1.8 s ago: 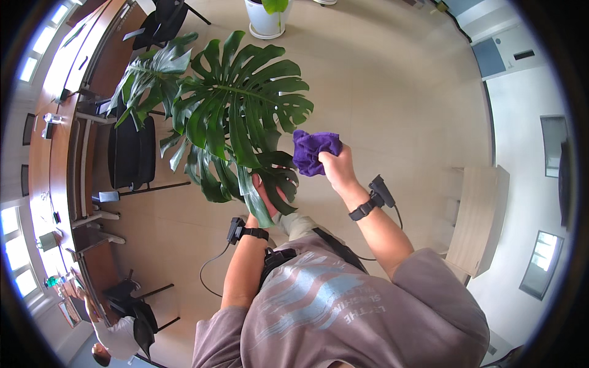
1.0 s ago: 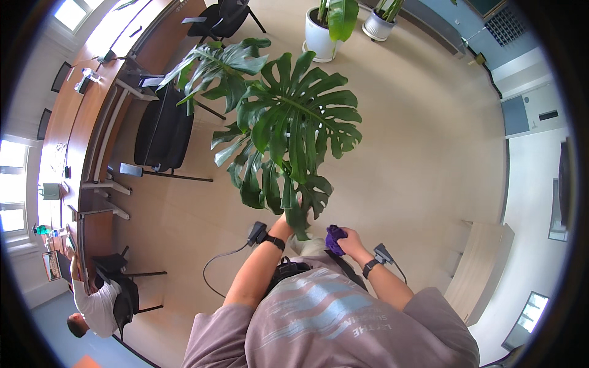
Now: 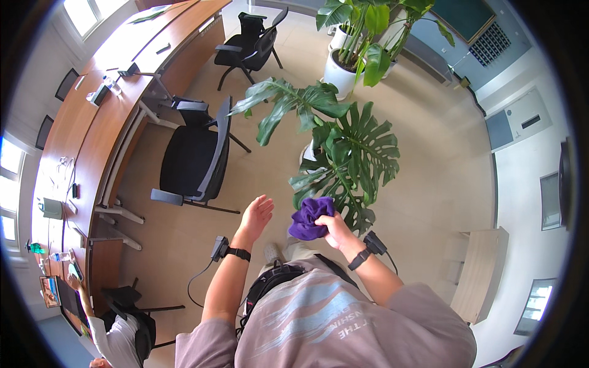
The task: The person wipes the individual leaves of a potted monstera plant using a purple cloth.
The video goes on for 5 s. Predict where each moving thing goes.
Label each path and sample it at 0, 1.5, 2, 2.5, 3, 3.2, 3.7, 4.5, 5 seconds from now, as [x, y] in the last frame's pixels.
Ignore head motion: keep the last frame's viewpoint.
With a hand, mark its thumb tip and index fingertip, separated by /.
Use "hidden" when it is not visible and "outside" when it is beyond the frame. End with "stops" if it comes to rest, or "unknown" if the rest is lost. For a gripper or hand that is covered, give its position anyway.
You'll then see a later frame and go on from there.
purple cloth: [310, 218] [247, 167] [221, 159] [195, 162] [183, 159] [185, 154] [209, 114] [246, 92] [180, 135]
black office chair with mesh back: [195, 158] [195, 158] [182, 157] [160, 154] [150, 150] [149, 141] stops
left hand: [258, 199]/[267, 196] [227, 162]/[229, 162] [203, 178]/[203, 176] [181, 182]/[178, 179] [168, 175]/[167, 173] [172, 159]/[175, 159] [191, 113]/[203, 115] [238, 92]/[247, 98] [155, 146]/[161, 146]
right hand: [317, 221]/[311, 210] [257, 154]/[247, 155] [215, 137]/[225, 137] [189, 144]/[198, 141] [178, 139]/[187, 140] [185, 133]/[187, 139] [221, 98]/[215, 102] [258, 75]/[251, 76] [175, 123]/[176, 130]

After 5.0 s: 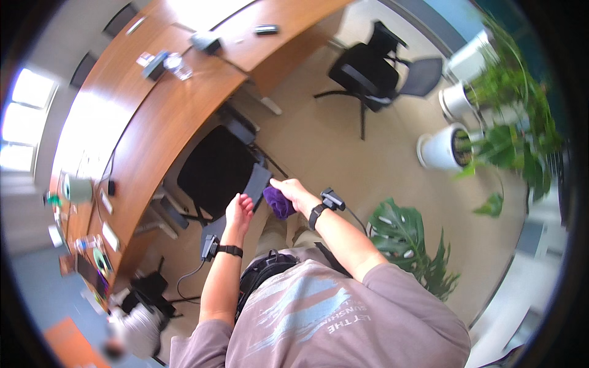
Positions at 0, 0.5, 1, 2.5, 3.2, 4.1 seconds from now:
purple cloth: [278, 201] [282, 198] [270, 197] [420, 200] [428, 241] [403, 273]
black office chair with mesh back: [222, 175] [221, 185] [210, 183] [291, 228] stops
left hand: [238, 193]/[246, 195] [246, 219]/[245, 219] [241, 222]/[237, 220] [409, 189]/[410, 186] [436, 215]/[430, 224] [396, 221]/[383, 225]
right hand: [273, 178]/[273, 189] [279, 178]/[282, 185] [267, 177]/[271, 183] [436, 215]/[434, 199] [434, 251]/[437, 249] [402, 285]/[404, 289]

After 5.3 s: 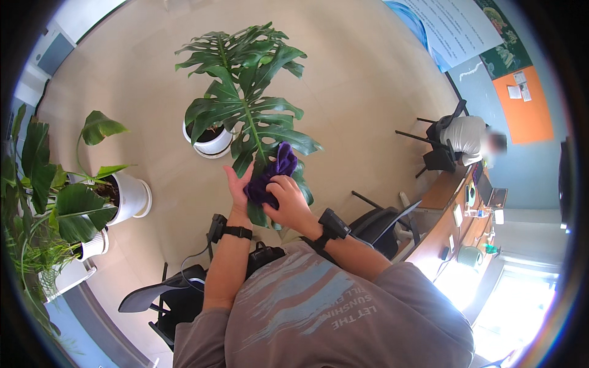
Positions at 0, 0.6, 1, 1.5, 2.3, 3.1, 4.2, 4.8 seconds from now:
purple cloth: [271, 173] [291, 200] [341, 117] [316, 128] [283, 162] [319, 162] [257, 187] [282, 215]
left hand: [221, 164]/[268, 152] [227, 157]/[262, 145] [241, 161]/[267, 154] [252, 163]/[270, 160] [252, 159]/[274, 152] [244, 158]/[266, 155] [242, 160]/[263, 158] [251, 165]/[264, 158]
right hand: [266, 205]/[269, 190] [297, 208]/[295, 192] [365, 118]/[345, 105] [330, 130]/[320, 120] [283, 187]/[286, 156] [316, 170]/[315, 153] [259, 229]/[248, 207] [286, 231]/[282, 209]

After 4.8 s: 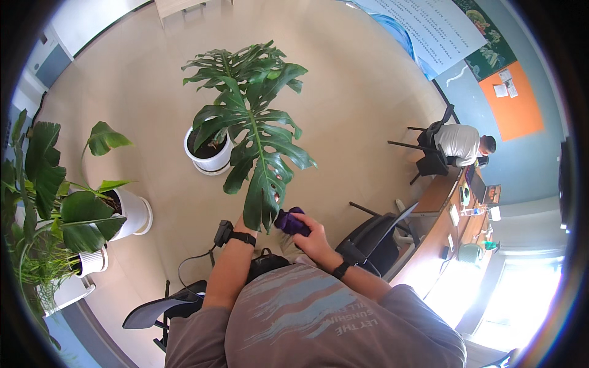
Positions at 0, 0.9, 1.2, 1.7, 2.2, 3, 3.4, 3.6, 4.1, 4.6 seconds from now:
purple cloth: [292, 222] [295, 143] [293, 136] [279, 138] [263, 153] [235, 190] [294, 170] [285, 168] [250, 186] [242, 209]
left hand: [261, 175]/[272, 169] [234, 156]/[244, 156] [230, 164]/[247, 158] [252, 152]/[266, 156] [243, 146]/[271, 152] [239, 143]/[262, 147] [241, 153]/[264, 166] [238, 161]/[260, 171] [230, 169]/[254, 170] [224, 152]/[249, 152]
right hand: [296, 236]/[291, 216] [299, 152]/[298, 134] [292, 146]/[293, 128] [276, 151]/[281, 132] [252, 178]/[256, 155] [237, 206]/[236, 184] [291, 185]/[301, 164] [279, 185]/[287, 161] [233, 213]/[240, 185] [243, 227]/[244, 202]

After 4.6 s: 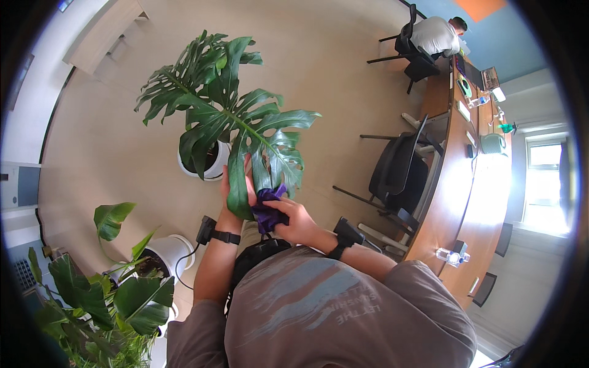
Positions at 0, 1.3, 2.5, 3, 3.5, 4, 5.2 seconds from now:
purple cloth: [269, 208] [239, 211] [255, 129] [261, 112] [235, 121] [222, 146] [234, 138]
left hand: [222, 165]/[245, 150] [228, 178]/[251, 165] [204, 142]/[214, 138] [204, 143]/[222, 142] [203, 144]/[224, 137] [201, 142]/[218, 136] [198, 149]/[223, 140]
right hand: [279, 224]/[267, 201] [250, 244]/[234, 231] [264, 138]/[259, 116] [265, 117]/[260, 102] [232, 140]/[229, 120] [214, 180]/[206, 159] [235, 163]/[228, 137]

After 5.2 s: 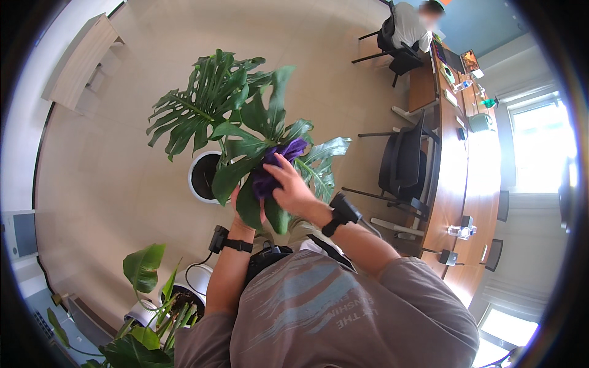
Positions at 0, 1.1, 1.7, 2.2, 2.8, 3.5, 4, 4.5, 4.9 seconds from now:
purple cloth: [276, 163] [262, 214] [304, 183] [268, 196] [279, 223] [298, 173] [257, 151] [246, 180] [243, 195]
left hand: [235, 179]/[260, 165] [225, 181]/[251, 163] [245, 191]/[272, 182] [241, 201]/[265, 184] [236, 204]/[268, 183] [224, 182]/[242, 165] [225, 177]/[238, 159] [230, 193]/[242, 180] [230, 189]/[240, 175]
right hand: [282, 188]/[269, 163] [269, 229]/[267, 200] [314, 189]/[304, 168] [280, 218]/[269, 202] [292, 247]/[280, 235] [312, 155]/[288, 156] [244, 178]/[245, 161] [236, 212]/[233, 194] [246, 236]/[234, 221]

